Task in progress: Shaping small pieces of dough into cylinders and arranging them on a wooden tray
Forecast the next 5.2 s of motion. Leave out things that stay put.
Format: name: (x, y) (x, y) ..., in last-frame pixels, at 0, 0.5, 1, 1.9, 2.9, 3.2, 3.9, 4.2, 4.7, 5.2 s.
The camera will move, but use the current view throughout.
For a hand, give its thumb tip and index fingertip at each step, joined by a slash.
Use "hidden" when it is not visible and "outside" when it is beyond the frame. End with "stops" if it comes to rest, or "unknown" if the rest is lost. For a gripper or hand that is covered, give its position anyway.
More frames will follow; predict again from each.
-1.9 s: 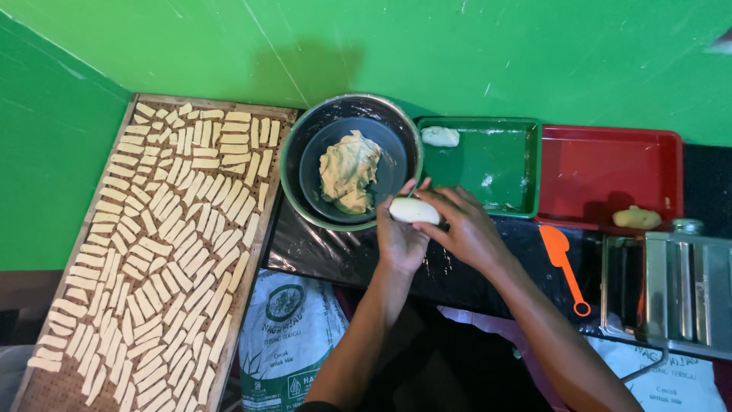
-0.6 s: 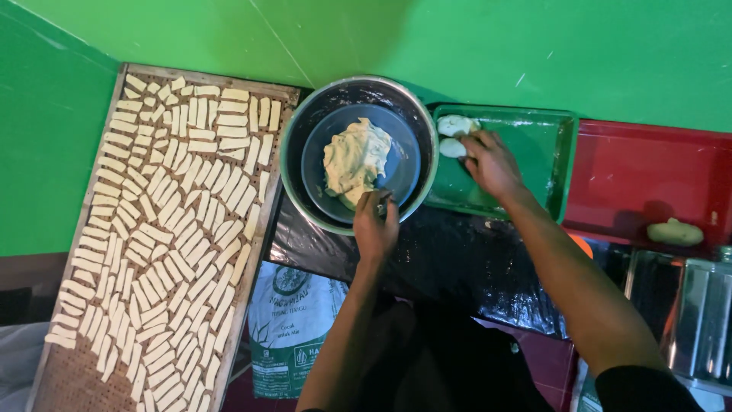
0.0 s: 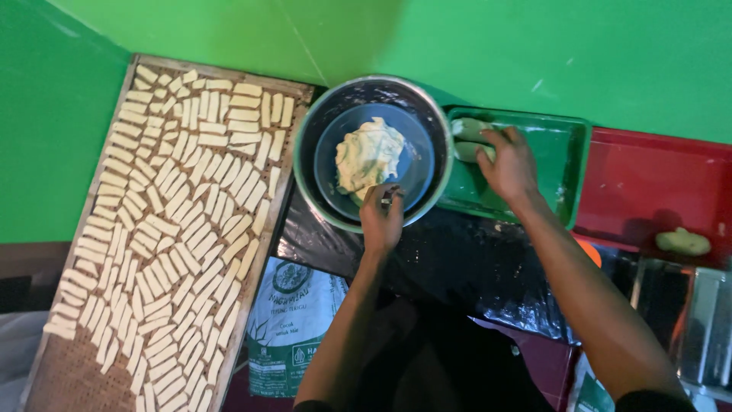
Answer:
small dough cylinder: hidden hidden hidden hidden hidden hidden (391, 165) (394, 171) (397, 180) (402, 196)
left hand: (399, 195)/(397, 187) (368, 190)/(351, 155) (385, 196)/(372, 135) (377, 164)/(371, 135) (381, 173)/(385, 135) (381, 172)/(382, 135) (379, 172)/(381, 136) (379, 171)/(382, 136) (379, 173)/(383, 136) (375, 162)/(384, 135)
right hand: (476, 155)/(480, 136) (395, 165)/(377, 126) (392, 173)/(378, 126) (394, 174)/(396, 148) (385, 180)/(402, 175) (387, 170)/(397, 146) (386, 169)/(391, 162) (390, 172)/(394, 167) (397, 179)/(392, 176) (400, 196)/(396, 195)

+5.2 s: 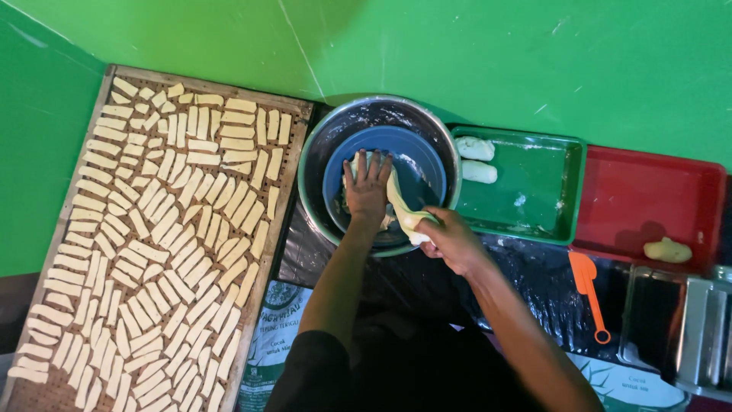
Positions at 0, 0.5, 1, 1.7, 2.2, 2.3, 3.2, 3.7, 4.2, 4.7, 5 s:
small dough cylinder: (420, 225) (442, 233) (471, 195) (484, 226) (466, 246) (454, 254) (465, 264) (472, 269) (489, 276) (512, 269) (467, 284)
large dough lump: (372, 180) (372, 181) (364, 184) (348, 181) (362, 193) stops
left hand: (380, 183)/(390, 157) (388, 195)/(389, 158) (427, 211)/(422, 189) (399, 186)/(389, 182) (442, 206)/(468, 212) (438, 207)/(467, 210) (439, 223)/(447, 196) (461, 224)/(460, 180) (475, 247)/(471, 203) (497, 259)/(493, 208) (430, 204)/(440, 164)
right hand: (418, 226)/(413, 225) (451, 231)/(446, 221) (470, 194)/(464, 190) (474, 225)/(480, 195) (468, 231)/(459, 228) (463, 262)/(449, 239) (480, 314)/(464, 244) (479, 271)/(476, 236) (514, 252)/(490, 212) (572, 219)/(532, 163) (512, 311)/(479, 238)

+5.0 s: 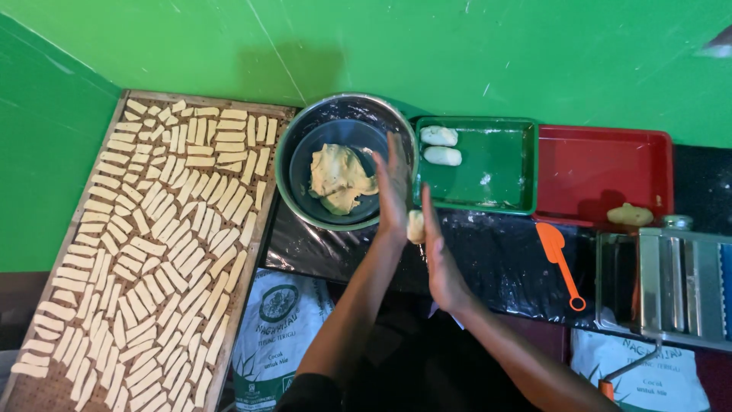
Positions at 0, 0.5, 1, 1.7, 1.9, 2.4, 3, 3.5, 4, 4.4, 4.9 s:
small dough cylinder: (416, 227) (378, 209) (353, 197) hidden hidden hidden hidden (399, 189) (434, 191) (445, 193) (438, 212)
small dough scrap: hidden hidden hidden hidden hidden (377, 182) (378, 151) (423, 178) (455, 179) hidden hidden
left hand: (377, 157)/(393, 134) (401, 174)/(417, 155) (344, 167)/(360, 168) (367, 192)/(369, 189) (362, 194)/(364, 193) (366, 186)/(363, 184) (371, 187)/(364, 185) (387, 154)/(403, 153) (432, 176)/(418, 147) (437, 163)/(429, 141) (429, 179)/(439, 171)
right hand: (444, 231)/(423, 186) (429, 187)/(429, 145) (386, 180)/(379, 164) (381, 192)/(393, 185) (376, 195)/(387, 201) (382, 185)/(385, 196) (381, 162)/(377, 165) (434, 165)/(421, 175) (455, 175)/(469, 137) (457, 171)/(445, 147) (450, 192)/(447, 153)

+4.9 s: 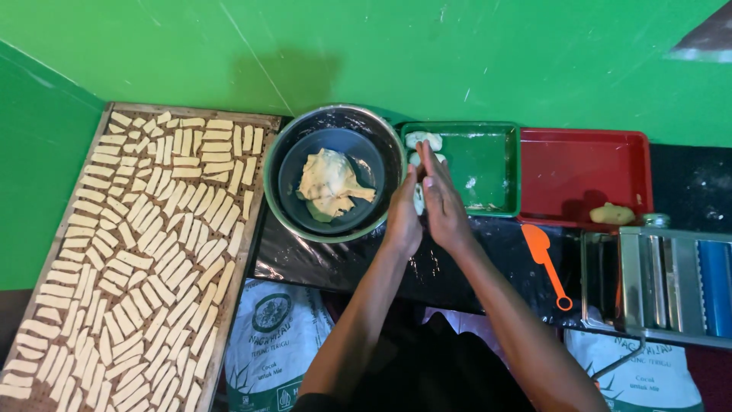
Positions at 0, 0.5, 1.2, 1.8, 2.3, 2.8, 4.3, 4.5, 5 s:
small dough cylinder: (419, 199) (422, 205) (426, 213) (434, 212) (411, 211) (394, 211) (429, 193) (404, 204) (415, 197)
left hand: (410, 167)/(420, 161) (415, 186)/(432, 177) (414, 184)/(424, 176) (428, 191)/(420, 162) (390, 178)/(395, 160) (367, 158)/(378, 142) (393, 176)/(425, 168) (369, 161)/(406, 156) (394, 174)/(419, 171)
right hand: (427, 177)/(424, 141) (421, 179)/(415, 139) (448, 177)/(427, 138) (463, 168)/(435, 143) (440, 180)/(411, 151) (459, 150)/(440, 132) (463, 145)/(448, 118) (428, 189)/(420, 149) (481, 138)/(463, 110)

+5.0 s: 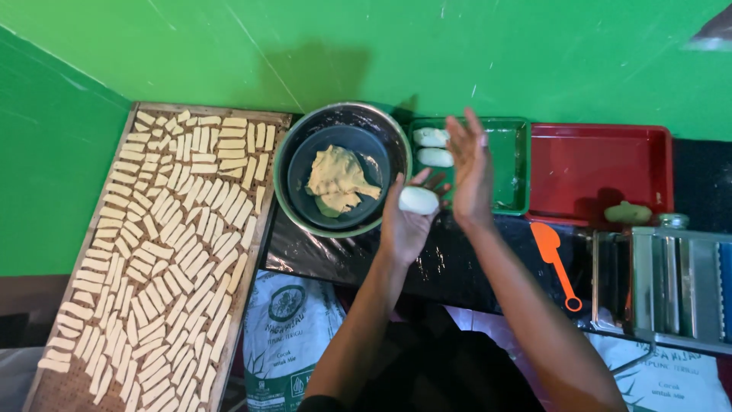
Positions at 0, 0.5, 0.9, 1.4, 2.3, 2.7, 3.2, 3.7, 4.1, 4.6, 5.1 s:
small dough cylinder: (419, 200) (429, 218) (438, 181) (429, 181) (427, 177) stops
small dough piece: hidden hidden hidden hidden hidden hidden hidden hidden (353, 182) (348, 196) (358, 157)
left hand: (399, 177)/(425, 173) (393, 198)/(431, 202) (405, 234)/(420, 236) (402, 248)/(415, 250) (387, 242)/(396, 244) (390, 241)/(400, 248) (332, 197)/(322, 164) (345, 186)/(356, 161) (347, 190)/(353, 160) (344, 188)/(351, 159) (341, 186)/(350, 157)
right hand: (483, 142)/(467, 113) (435, 234)/(429, 201) (441, 197)/(442, 178) (441, 194)/(439, 174) (440, 193)/(434, 173) (426, 174)/(427, 163) (358, 190)/(365, 165) (352, 191)/(368, 182) (346, 190)/(356, 187) (342, 199)/(348, 200) (357, 164)/(353, 160)

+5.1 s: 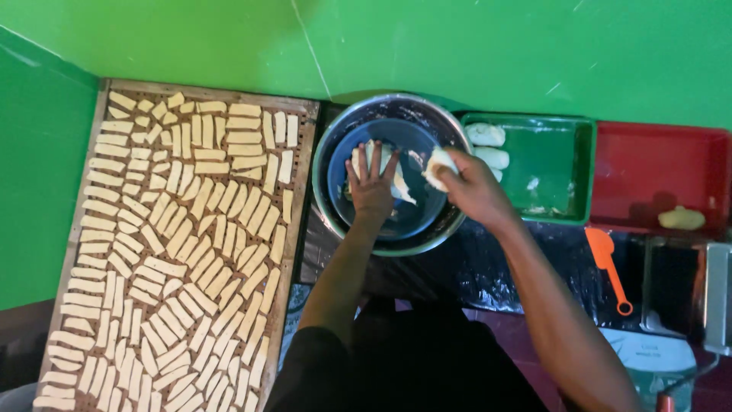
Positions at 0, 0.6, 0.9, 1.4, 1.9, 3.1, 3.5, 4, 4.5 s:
small dough piece: (440, 168) (438, 196) (469, 228) (486, 236) (532, 283) (491, 284) (469, 289) (518, 270) (541, 274)
left hand: (387, 183)/(398, 151) (406, 179)/(441, 173) (453, 190)/(478, 173) (492, 208)/(498, 184) (527, 239)/(508, 194) (471, 242)/(489, 212) (445, 234)/(457, 192) (503, 260)/(491, 210) (518, 252)/(514, 191)
right hand: (441, 177)/(431, 169) (470, 178)/(466, 180) (474, 225)/(473, 220) (549, 259)/(538, 230) (579, 262)/(551, 191) (532, 311)/(501, 200) (499, 301)/(479, 228) (583, 228)/(554, 159) (615, 239)/(550, 178)

